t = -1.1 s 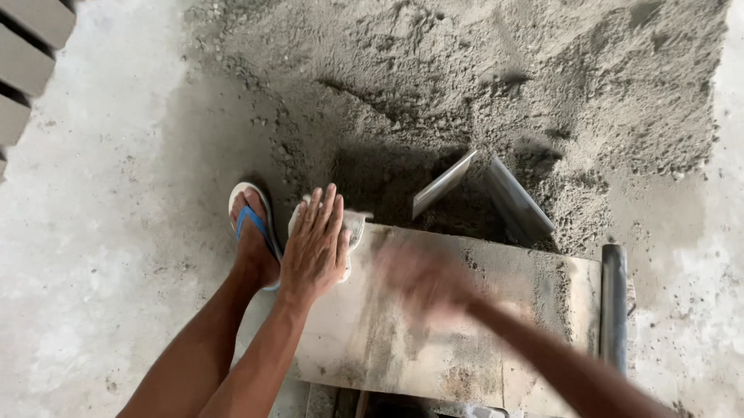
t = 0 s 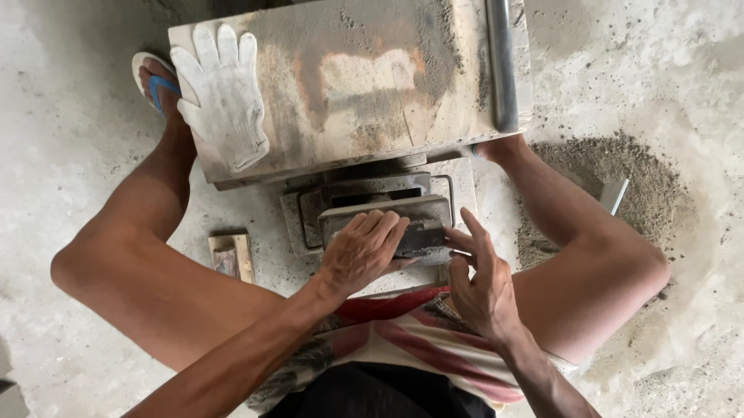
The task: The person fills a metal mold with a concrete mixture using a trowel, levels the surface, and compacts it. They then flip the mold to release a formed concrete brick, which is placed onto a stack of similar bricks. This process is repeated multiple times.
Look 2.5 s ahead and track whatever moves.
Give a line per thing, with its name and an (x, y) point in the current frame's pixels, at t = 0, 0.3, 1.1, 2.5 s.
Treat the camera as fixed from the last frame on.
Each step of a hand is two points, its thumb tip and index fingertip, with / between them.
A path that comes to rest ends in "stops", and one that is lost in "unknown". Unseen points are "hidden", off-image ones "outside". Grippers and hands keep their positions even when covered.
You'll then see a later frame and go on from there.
dark metal mold lid: (386, 229) (353, 200) (222, 112) (222, 112)
gray concrete brick: hidden (376, 239) hidden (389, 217)
left hand: (416, 261)/(398, 224) (379, 218)/(354, 182) (451, 113)/(482, 92) (287, 183)/(319, 199)
right hand: (461, 260)/(466, 212) (417, 209)/(413, 157) (489, 77)/(487, 38) (453, 167)/(434, 184)

